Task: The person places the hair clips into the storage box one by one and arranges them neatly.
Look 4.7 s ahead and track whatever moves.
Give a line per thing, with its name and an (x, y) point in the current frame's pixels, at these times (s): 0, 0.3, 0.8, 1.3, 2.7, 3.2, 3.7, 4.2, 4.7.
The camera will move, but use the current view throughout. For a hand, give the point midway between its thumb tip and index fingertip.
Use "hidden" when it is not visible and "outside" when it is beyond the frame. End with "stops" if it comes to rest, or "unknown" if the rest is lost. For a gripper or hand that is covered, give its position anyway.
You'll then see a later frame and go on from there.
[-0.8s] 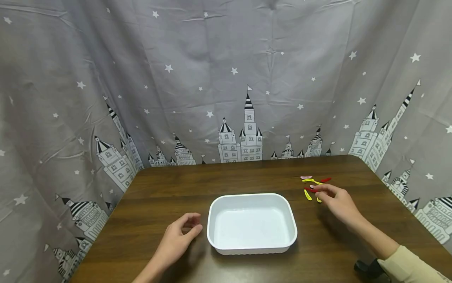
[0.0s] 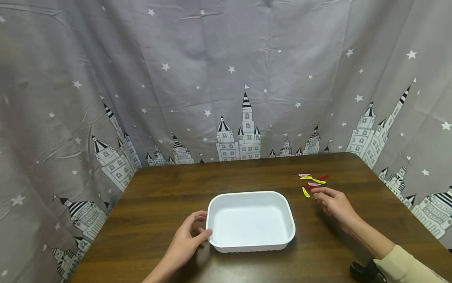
right hand: (305, 191) (307, 190) (314, 189) (319, 188) stops

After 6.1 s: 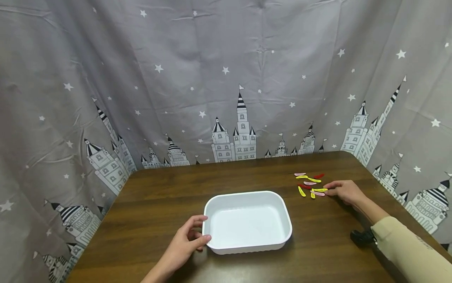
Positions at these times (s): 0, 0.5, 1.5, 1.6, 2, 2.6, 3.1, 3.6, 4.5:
yellow hair clip: (321, 190) (321, 190) (322, 187) (322, 188) (319, 183) (313, 179) (307, 178) (298, 176) (277, 178)
right hand: (315, 190) (315, 191) (316, 188) (316, 188) (313, 183) (306, 180) (299, 178) (292, 176) (273, 178)

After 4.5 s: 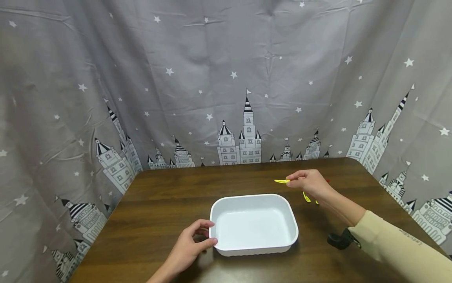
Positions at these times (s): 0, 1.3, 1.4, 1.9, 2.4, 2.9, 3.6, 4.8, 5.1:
yellow hair clip: (282, 182) (252, 191) (250, 192) (241, 200) (236, 205) (231, 210) (231, 217) stops
right hand: (278, 182) (248, 190) (246, 192) (238, 200) (231, 205) (227, 210) (226, 216) stops

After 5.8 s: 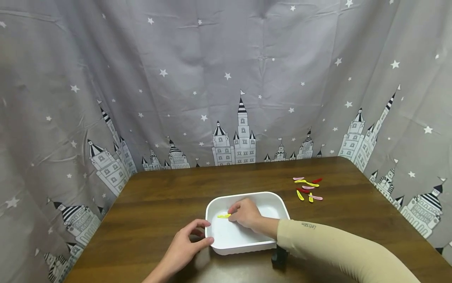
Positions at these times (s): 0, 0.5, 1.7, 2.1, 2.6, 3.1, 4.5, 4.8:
right hand: (220, 217) (220, 217) (225, 211) (233, 205) (243, 196) (263, 182) (305, 183) (310, 187)

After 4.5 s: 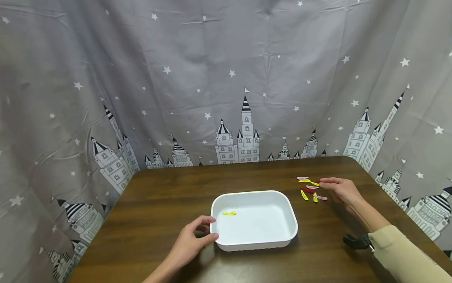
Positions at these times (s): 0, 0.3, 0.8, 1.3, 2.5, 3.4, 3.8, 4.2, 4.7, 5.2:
pink hair clip: (322, 197) (322, 197) (322, 197) (322, 197) (322, 198) (322, 198) (323, 197) (323, 196) (321, 194) (316, 188)
right hand: (310, 183) (314, 187) (314, 196) (314, 198) (314, 199) (315, 199) (315, 199) (314, 198) (314, 196) (312, 190)

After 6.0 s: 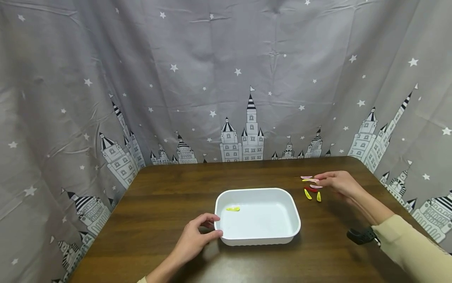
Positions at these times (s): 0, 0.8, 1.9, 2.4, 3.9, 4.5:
pink hair clip: (312, 180) (294, 178) (267, 183) (256, 190) (237, 211) (233, 216)
right hand: (306, 180) (289, 178) (263, 183) (252, 188) (230, 211) (229, 215)

